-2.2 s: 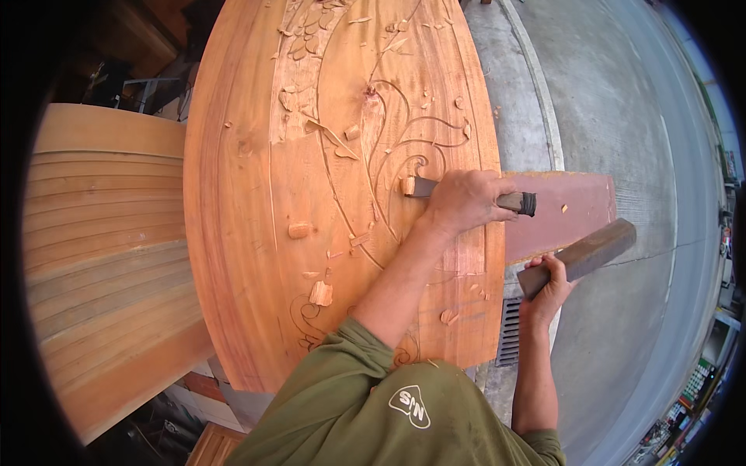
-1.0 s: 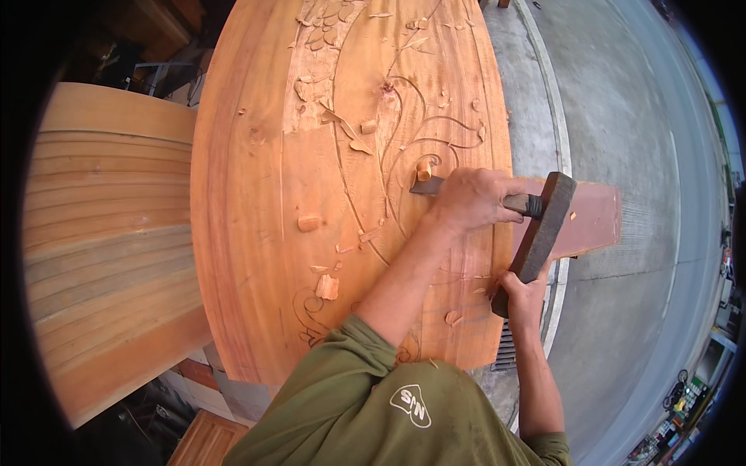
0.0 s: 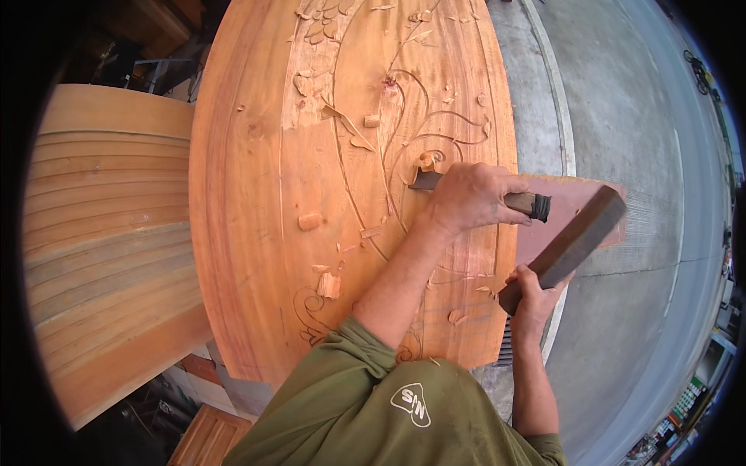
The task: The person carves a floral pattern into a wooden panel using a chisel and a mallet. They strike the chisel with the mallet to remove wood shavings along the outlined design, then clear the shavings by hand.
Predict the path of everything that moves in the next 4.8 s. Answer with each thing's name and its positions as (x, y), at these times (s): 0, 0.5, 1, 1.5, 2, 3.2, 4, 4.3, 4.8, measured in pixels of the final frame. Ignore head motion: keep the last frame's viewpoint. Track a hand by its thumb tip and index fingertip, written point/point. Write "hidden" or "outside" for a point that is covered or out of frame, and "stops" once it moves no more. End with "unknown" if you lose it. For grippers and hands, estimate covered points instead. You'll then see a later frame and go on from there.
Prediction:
flat chisel with taped wooden handle: (481, 195) (480, 205) (503, 205) (498, 187) (492, 187) (487, 190) (478, 200) (475, 201) (473, 205)
dark wooden block mallet: (567, 248) (566, 260) (566, 286) (635, 283) (589, 239) (593, 268) (578, 277) (562, 273) (524, 269)
left hand: (523, 225)/(520, 190) (514, 243)/(516, 207) (546, 242)/(549, 207) (541, 217)/(543, 182) (536, 217)/(536, 182) (527, 231)/(523, 196) (514, 242)/(512, 210) (512, 246)/(510, 213) (502, 255)/(503, 217)
right hand: (515, 272)/(547, 247) (506, 282)/(553, 256) (524, 307)/(558, 289) (597, 287)/(614, 276) (552, 259)/(583, 237) (560, 268)/(576, 259) (531, 278)/(555, 263) (523, 284)/(551, 271) (478, 292)/(539, 272)

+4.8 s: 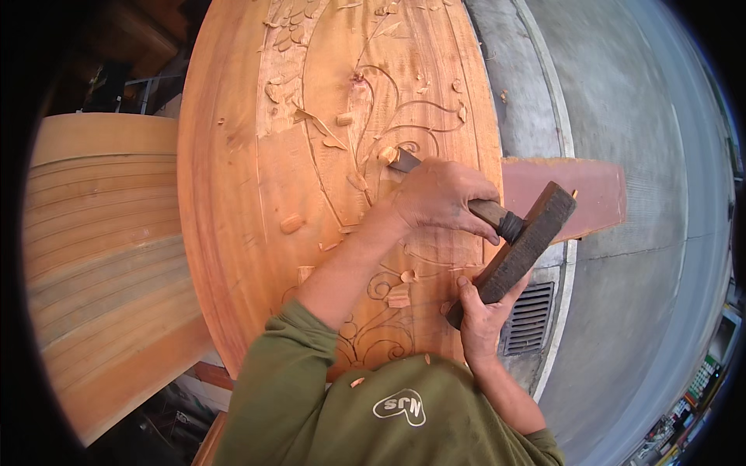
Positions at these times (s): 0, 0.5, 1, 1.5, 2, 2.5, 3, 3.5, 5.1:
flat chisel with taped wooden handle: (456, 193) (472, 223) (470, 184) (464, 187) (464, 191) (398, 99) (354, 139) (389, 206) (368, 88)
dark wooden block mallet: (516, 256) (544, 277) (539, 230) (564, 234) (531, 239) (512, 253) (501, 252) (508, 253) (577, 55)
left hand: (490, 243)/(488, 204) (509, 261)/(505, 218) (520, 218)/(495, 186) (515, 224)/(488, 188) (504, 232)/(472, 194) (473, 130)/(427, 97) (381, 134)/(370, 101) (435, 199)/(403, 164) (400, 60)/(375, 61)
right hand: (469, 283)/(533, 259) (488, 305)/(545, 279) (511, 270)/(560, 235) (520, 261)/(558, 237) (496, 265)/(543, 239) (458, 295)/(519, 255) (459, 296)/(496, 255) (463, 291)/(491, 261) (541, 97)/(543, 29)

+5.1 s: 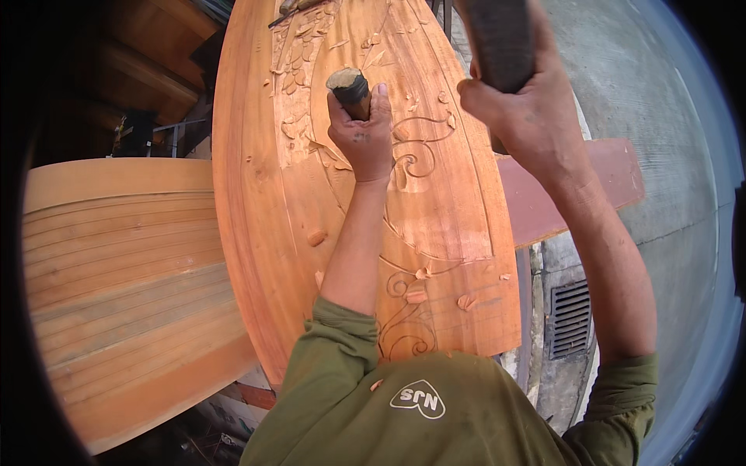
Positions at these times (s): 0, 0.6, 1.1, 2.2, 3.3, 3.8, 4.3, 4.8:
flat chisel with taped wooden handle: (359, 116) (477, 261) (480, 242) (473, 188) (474, 179) (476, 172) (472, 157) (463, 147)
dark wooden block mallet: (501, 41) (570, 205) (560, 262) (587, 250) (608, 231) (548, 198) (566, 168) (534, 155)
left hand: (380, 88)/(360, 93) (514, 278)/(520, 249) (531, 256)/(530, 219) (508, 196)/(492, 191) (516, 188)/(496, 179) (509, 172)/(503, 167) (499, 152)/(494, 146) (490, 139)/(486, 132)
right hand: (480, 90)/(467, 30) (541, 248)/(569, 203) (526, 297)/(547, 275) (532, 265)/(561, 248) (564, 245)/(584, 233) (525, 236)/(557, 200) (545, 201)/(565, 169) (531, 189)/(549, 148)

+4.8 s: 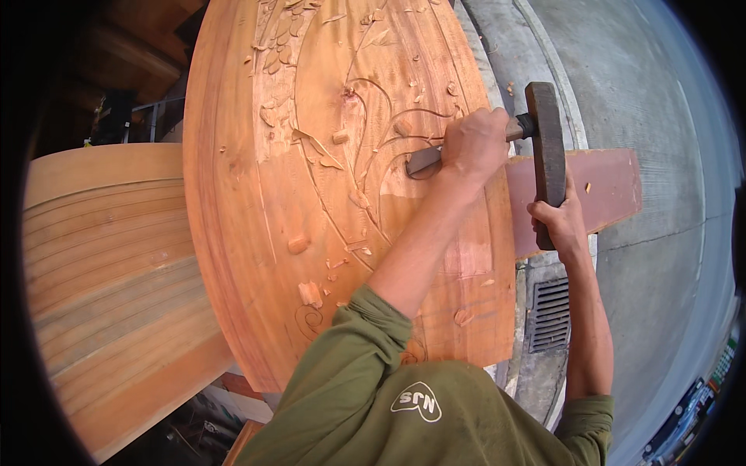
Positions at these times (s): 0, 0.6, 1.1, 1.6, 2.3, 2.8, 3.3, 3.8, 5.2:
flat chisel with taped wooden handle: (471, 144) (474, 142) (474, 179) (462, 195) (479, 198) (347, 134) (333, 129) (333, 135) (331, 179)
dark wooden block mallet: (548, 163) (553, 160) (591, 215) (528, 249) (585, 274) (601, 240) (505, 9) (245, 46) (235, 167)
left hand: (501, 140)/(498, 131) (504, 135)/(497, 128) (514, 179)/(500, 176) (500, 207)/(485, 200) (516, 209)/(506, 199) (322, 85)/(317, 99) (300, 88)/(309, 96) (312, 96)/(311, 102) (298, 155)/(295, 157)
right hand: (542, 201)/(562, 157) (538, 201)/(560, 158) (545, 242)/(577, 219) (488, 283)/(548, 252) (530, 300)/(572, 278) (544, 272)/(583, 245) (445, 55)/outside (301, 42)/(239, 31) (287, 126)/(230, 151)

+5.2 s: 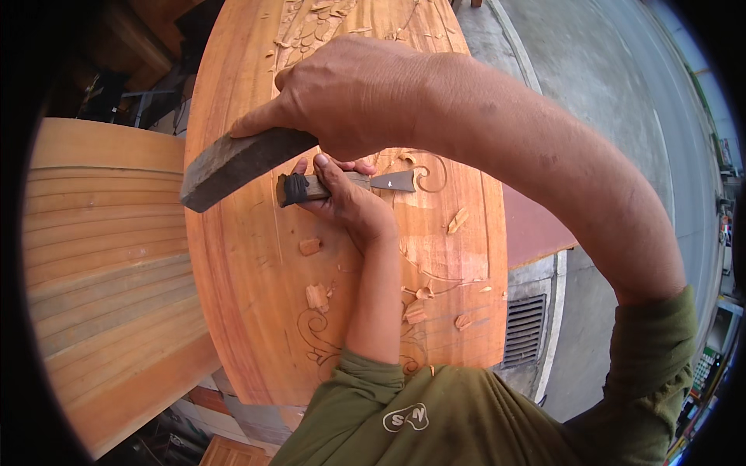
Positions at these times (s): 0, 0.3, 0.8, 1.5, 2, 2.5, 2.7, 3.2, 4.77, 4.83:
flat chisel with taped wooden handle: (347, 184) (350, 187) (346, 194) (410, 203) (473, 265) (461, 214) (466, 214) (463, 217) (489, 214) (489, 213)
dark wooden block mallet: (262, 156) (238, 186) (270, 207) (542, 175) (565, 281) (569, 291) (596, 284) (528, 261) (616, 281) (612, 277)
left hand: (319, 155)/(311, 158) (319, 167)/(307, 165) (325, 183)/(310, 176) (439, 191)/(435, 149) (510, 286)/(521, 259) (499, 239)/(504, 226) (505, 239)/(499, 226) (500, 247)/(492, 231) (530, 218)/(521, 209) (530, 215)/(521, 205)
right hand: (326, 122)/(257, 139) (312, 147)/(248, 169) (330, 160)/(275, 176) (516, 230)/(549, 178) (539, 303)/(565, 282) (530, 324)/(556, 301) (549, 300)/(573, 278) (483, 291)/(535, 268) (577, 291)/(587, 281) (579, 278)/(586, 270)

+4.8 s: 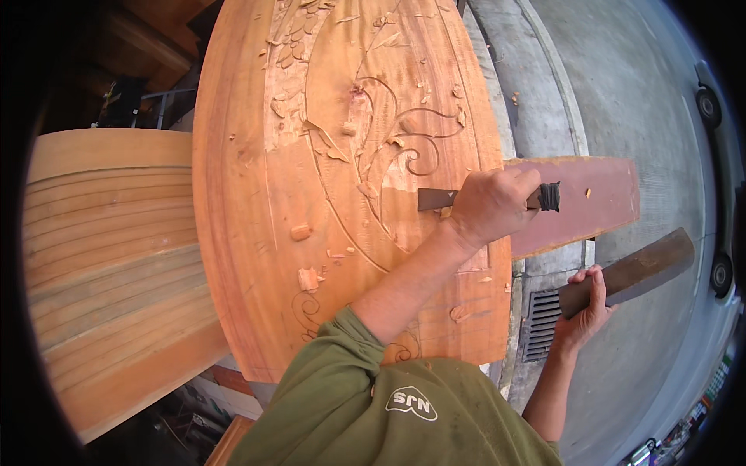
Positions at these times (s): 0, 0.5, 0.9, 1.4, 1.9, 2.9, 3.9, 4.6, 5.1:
flat chisel with taped wooden handle: (488, 198) (486, 196) (483, 198) (482, 196) (481, 195) (476, 194) (468, 190) stops
dark wooden block mallet: (628, 275) (558, 225) (557, 227) (605, 234) (556, 226) (581, 231) (613, 233) (561, 223) (597, 237)
left hand: (535, 200)/(523, 189) (532, 196)/(522, 190) (523, 195)/(518, 191) (526, 198)/(516, 189) (522, 196)/(514, 189) (516, 196)/(507, 185) (515, 191)/(504, 182) (507, 184)/(498, 181) (501, 187)/(496, 185)
right hand: (590, 274)/(600, 265) (531, 265)/(560, 230) (538, 266)/(569, 227) (562, 250)/(588, 230) (535, 263)/(563, 232) (546, 252)/(577, 228) (569, 250)/(590, 232) (536, 263)/(572, 216) (561, 245)/(586, 228)

